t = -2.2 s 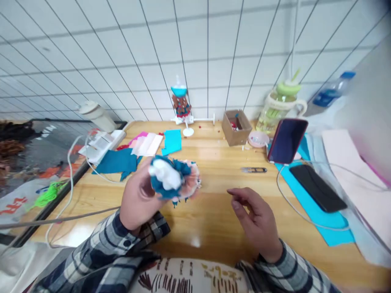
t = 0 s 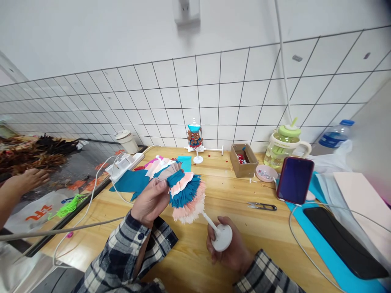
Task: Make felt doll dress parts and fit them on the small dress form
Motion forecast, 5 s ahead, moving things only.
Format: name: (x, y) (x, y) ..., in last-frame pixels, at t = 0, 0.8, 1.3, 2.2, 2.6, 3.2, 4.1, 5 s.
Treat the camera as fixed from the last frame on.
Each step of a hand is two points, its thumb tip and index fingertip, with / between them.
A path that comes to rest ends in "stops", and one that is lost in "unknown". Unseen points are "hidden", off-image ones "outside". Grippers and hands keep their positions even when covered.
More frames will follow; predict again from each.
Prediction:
small dress form with pink and teal ruffled dress: (185, 194) (190, 209) (193, 209) (194, 202) (198, 199) (198, 198) (201, 210) (210, 202)
left hand: (168, 178)/(179, 165) (176, 199)/(175, 161) (182, 196)/(181, 163) (185, 184)/(186, 165) (184, 180)/(190, 169) (181, 181)/(191, 174) (199, 200)/(190, 170) (195, 192)/(191, 173)
right hand: (217, 217)/(213, 239) (204, 241)/(202, 250) (206, 241)/(203, 254) (210, 244)/(201, 250) (217, 244)/(208, 254) (225, 248)/(218, 263) (203, 247)/(194, 254) (212, 238)/(201, 250)

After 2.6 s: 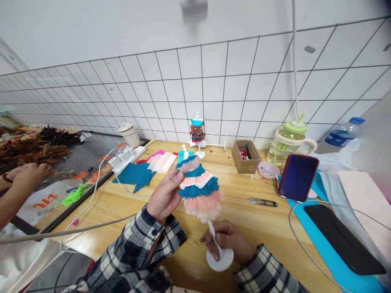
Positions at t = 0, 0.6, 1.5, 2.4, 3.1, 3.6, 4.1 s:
small dress form with pink and teal ruffled dress: (200, 192) (200, 191) (202, 203) (211, 196) (210, 201) stops
left hand: (186, 173)/(192, 163) (183, 174)/(193, 168) (201, 193)/(192, 164) (197, 185)/(193, 167) (202, 191)/(202, 170) (194, 190)/(199, 177) (201, 193)/(198, 192)
right hand: (217, 236)/(208, 245) (225, 240)/(218, 253) (204, 238)/(194, 245) (212, 230)/(201, 241) (218, 239)/(204, 257) unknown

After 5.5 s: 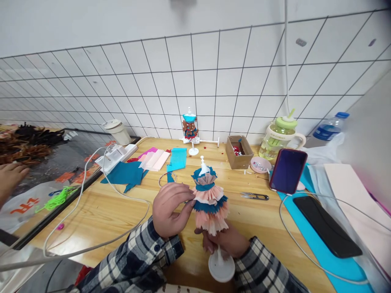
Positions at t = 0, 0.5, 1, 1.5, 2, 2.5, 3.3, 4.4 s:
small dress form with pink and teal ruffled dress: (210, 206) (227, 209) (212, 202) (206, 188) (204, 188) (202, 181) (208, 183) (212, 157)
left hand: (192, 203)/(196, 197) (204, 213)/(212, 208) unknown
right hand: (210, 235)/(196, 236) (225, 237)/(224, 255) (216, 238)/(210, 242) (205, 217)/(202, 218) (203, 219)/(203, 214) (202, 218)/(200, 216) (211, 199)/(207, 201) (209, 172)/(209, 172)

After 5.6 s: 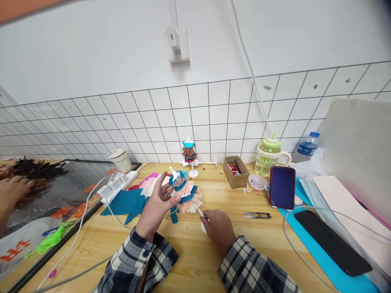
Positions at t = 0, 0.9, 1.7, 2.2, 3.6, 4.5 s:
small dress form with pink and teal ruffled dress: (186, 195) (186, 202) (190, 198) (193, 200) (193, 201) (222, 175)
left hand: (180, 193)/(167, 173) (187, 194)/(175, 173) (184, 195)/(170, 176) (183, 199)/(168, 177) (184, 194)/(174, 174) (174, 215)/(176, 215)
right hand: (203, 217)/(205, 219) (202, 220)/(205, 222) (203, 217)/(207, 221) (203, 217)/(207, 219) (202, 222)/(203, 226) (222, 192)/(221, 193)

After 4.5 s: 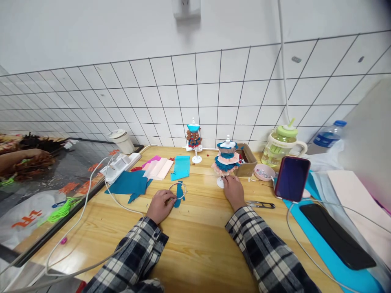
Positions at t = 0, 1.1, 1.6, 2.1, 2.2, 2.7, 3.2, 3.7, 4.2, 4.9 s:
black thread snips: (261, 204) (255, 209) (261, 209) (262, 208) (261, 208) (262, 207) (254, 201) (238, 206) (229, 209) (232, 207)
large dark teal felt sheet: (127, 183) (127, 183) (127, 183) (145, 179) (142, 180) (178, 195) (227, 220) (220, 218) (211, 216) (203, 214)
pale pink felt sheet: (158, 168) (147, 165) (179, 175) (179, 175) (179, 175) (179, 175) (179, 175) (179, 175) (174, 170) (174, 173)
left hand: (175, 198)/(177, 198) (142, 179)/(140, 173) (155, 174)/(150, 170) (154, 182)/(144, 173) (150, 184)/(141, 182) (184, 204)/(190, 192) (220, 233)/(223, 227) (195, 203)/(198, 195) (176, 182)/(174, 182) (200, 211)/(205, 236)
right hand: (225, 179)/(224, 180) (260, 214)/(250, 201) (259, 211)/(257, 206) (260, 210)/(258, 206) (260, 210)/(258, 206) (260, 208)/(259, 205) (248, 203)/(247, 196) (242, 209)/(239, 204) (233, 212)/(230, 203) (224, 207)/(226, 203)

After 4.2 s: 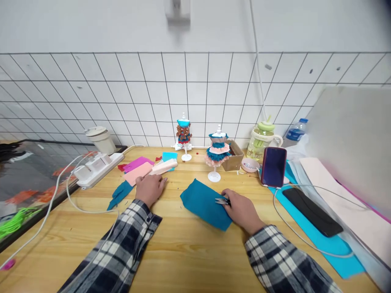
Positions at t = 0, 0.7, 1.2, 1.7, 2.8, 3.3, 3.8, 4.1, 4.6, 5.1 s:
black thread snips: (222, 200) (227, 195) (222, 204) (225, 196) (209, 219) (210, 223) stops
large dark teal felt sheet: (206, 203) (200, 199) (197, 198) (191, 188) (189, 192) (191, 193) stops
left hand: (166, 179)/(163, 180) (194, 203)/(200, 229) (204, 219)/(207, 205) (196, 204)/(191, 185) (197, 205)/(197, 196) (200, 207)/(199, 194) stops
right hand: (226, 203)/(223, 195) (217, 197)/(219, 193) (215, 202)/(216, 197) (214, 199)/(215, 195) (206, 210)/(205, 224) stops

